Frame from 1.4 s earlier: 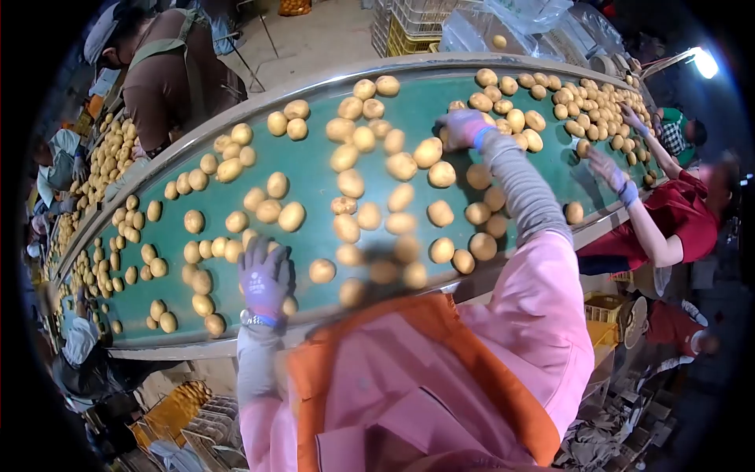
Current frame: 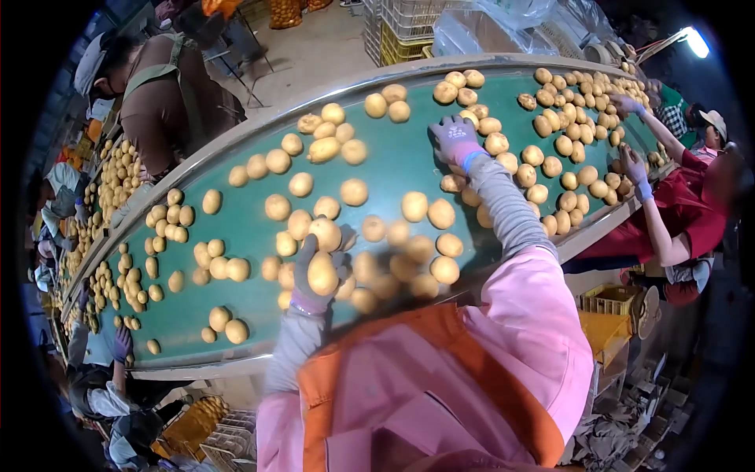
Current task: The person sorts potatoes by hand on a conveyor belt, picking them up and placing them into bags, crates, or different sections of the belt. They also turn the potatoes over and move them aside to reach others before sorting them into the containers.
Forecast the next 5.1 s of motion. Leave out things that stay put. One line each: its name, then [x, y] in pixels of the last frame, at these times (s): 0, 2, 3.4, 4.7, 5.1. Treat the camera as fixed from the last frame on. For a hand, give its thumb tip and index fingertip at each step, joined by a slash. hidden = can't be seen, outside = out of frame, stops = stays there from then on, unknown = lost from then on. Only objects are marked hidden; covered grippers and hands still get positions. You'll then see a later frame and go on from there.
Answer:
handful of yellow potatoes: [322, 273] [176, 340] [138, 345] [120, 348] [118, 351]
large oval yellow potato: hidden hidden hidden [133, 301] [127, 326]
left hand: [310, 242]/[329, 226] [173, 335]/[173, 316] [138, 341]/[137, 334] [121, 347]/[119, 340] [112, 344]/[117, 344]
right hand: [431, 147]/[433, 127] [315, 141]/[319, 145] [169, 210]/[193, 190] [131, 307]/[130, 282] [121, 315]/[122, 312]

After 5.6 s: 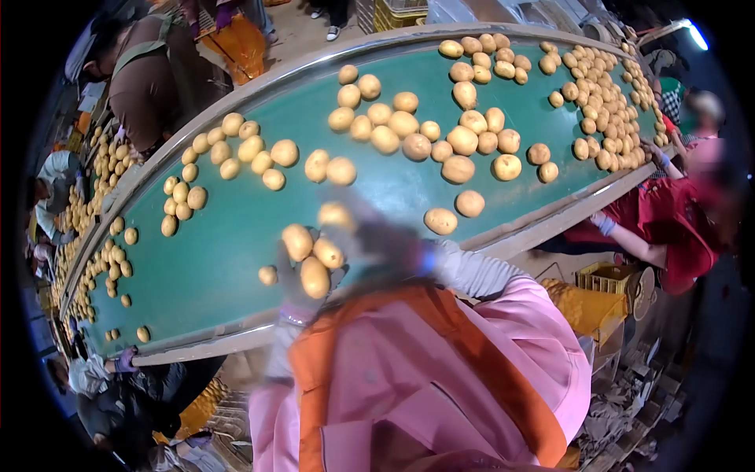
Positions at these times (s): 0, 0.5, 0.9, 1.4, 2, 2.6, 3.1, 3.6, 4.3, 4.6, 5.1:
handful of yellow potatoes: [311, 257] [275, 261] [241, 282] [183, 312] [152, 330] [122, 330] [46, 265] hidden hidden hidden hidden
large oval yellow potato: [336, 217] [258, 266] [226, 287] [173, 319] [145, 336] [118, 331] hidden hidden hidden hidden hidden
oval yellow potato: hidden hidden [401, 166] [264, 244] outside hidden hidden hidden hidden hidden hidden
pair of yellow potatoes: hidden hidden hidden hidden hidden [126, 242] [126, 242] [126, 242] [137, 222] [129, 271] [131, 287]
left hand: [303, 245]/[308, 237] [292, 261]/[271, 271] [249, 269]/[242, 286] [192, 295]/[186, 322] [172, 328]/[170, 338] [125, 325]/[121, 325] [49, 267]/[55, 255] [153, 330]/[151, 322] [127, 325]/[125, 316] [136, 328]/[132, 318] [135, 328]/[132, 320]
right hand: [334, 231]/[326, 200] [445, 135]/[454, 118] [386, 178]/[402, 154] [253, 251]/[247, 224] [377, 80]/[411, 68] [205, 252]/[211, 227] [222, 258]/[226, 237] [163, 251]/[167, 237] [138, 228]/[138, 214] [126, 262]/[127, 254] [131, 278]/[128, 271]

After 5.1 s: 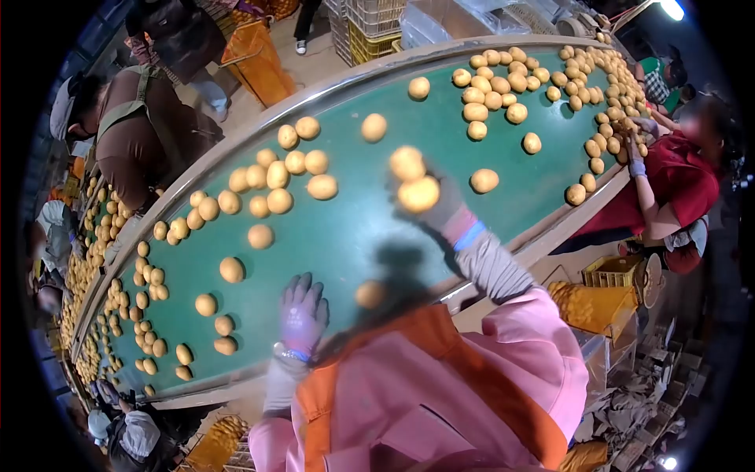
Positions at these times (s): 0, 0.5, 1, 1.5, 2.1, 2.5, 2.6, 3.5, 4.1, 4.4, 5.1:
pair of yellow potatoes: [413, 179] [393, 39] hidden hidden hidden hidden hidden hidden hidden hidden hidden
oval golden potato: hidden hidden hidden hidden hidden [228, 263] [222, 275] [165, 337] [159, 341] [149, 329] [123, 333]
left hand: [323, 303]/[319, 285] [258, 320]/[239, 307] [233, 327]/[220, 310] [204, 342]/[192, 327] [197, 364]/[184, 350] [185, 371]/[176, 359] [180, 375]/[172, 363] [158, 381]/[153, 371] [148, 383]/[145, 375] [145, 384]/[142, 375] [135, 387]/[133, 379]
right hand: [430, 157]/[404, 155] [343, 120]/[352, 99] [262, 188]/[267, 167] [203, 213]/[204, 196] [227, 238]/[227, 212] [218, 272]/[229, 246] [217, 277]/[215, 261] [156, 329]/[159, 319] [147, 329]/[152, 327] [137, 320]/[144, 320] [112, 330]/[114, 314]

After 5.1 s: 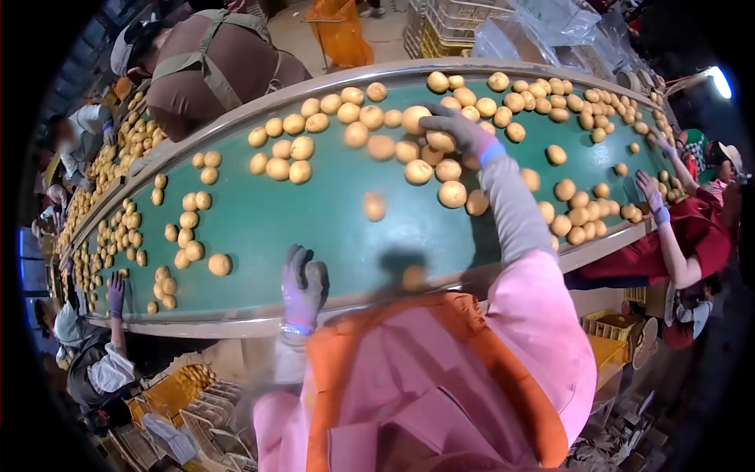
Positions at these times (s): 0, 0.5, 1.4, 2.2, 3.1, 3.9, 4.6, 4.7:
oval golden potato: [440, 139] [404, 182] [448, 47] hidden hidden hidden hidden hidden
round pale yellow potato: [415, 119] [392, 149] [457, 38] hidden hidden hidden hidden hidden
round pale yellow potato: hidden hidden hidden hidden hidden [151, 291] [133, 286] [125, 288]
left hand: [312, 266]/[305, 251] [278, 274]/[272, 260] [222, 286]/[215, 271] [189, 290]/[180, 275] [148, 301]/[143, 291] [138, 298]/[136, 290] [129, 282]/[136, 277] [129, 293]/[126, 280]
right hand: [423, 123]/[414, 110] [378, 176]/[385, 144] [451, 120]/[482, 113] [256, 191]/[258, 172] [293, 197]/[303, 188] [184, 245]/[191, 237] [183, 246]/[183, 223] [179, 245]/[181, 226]

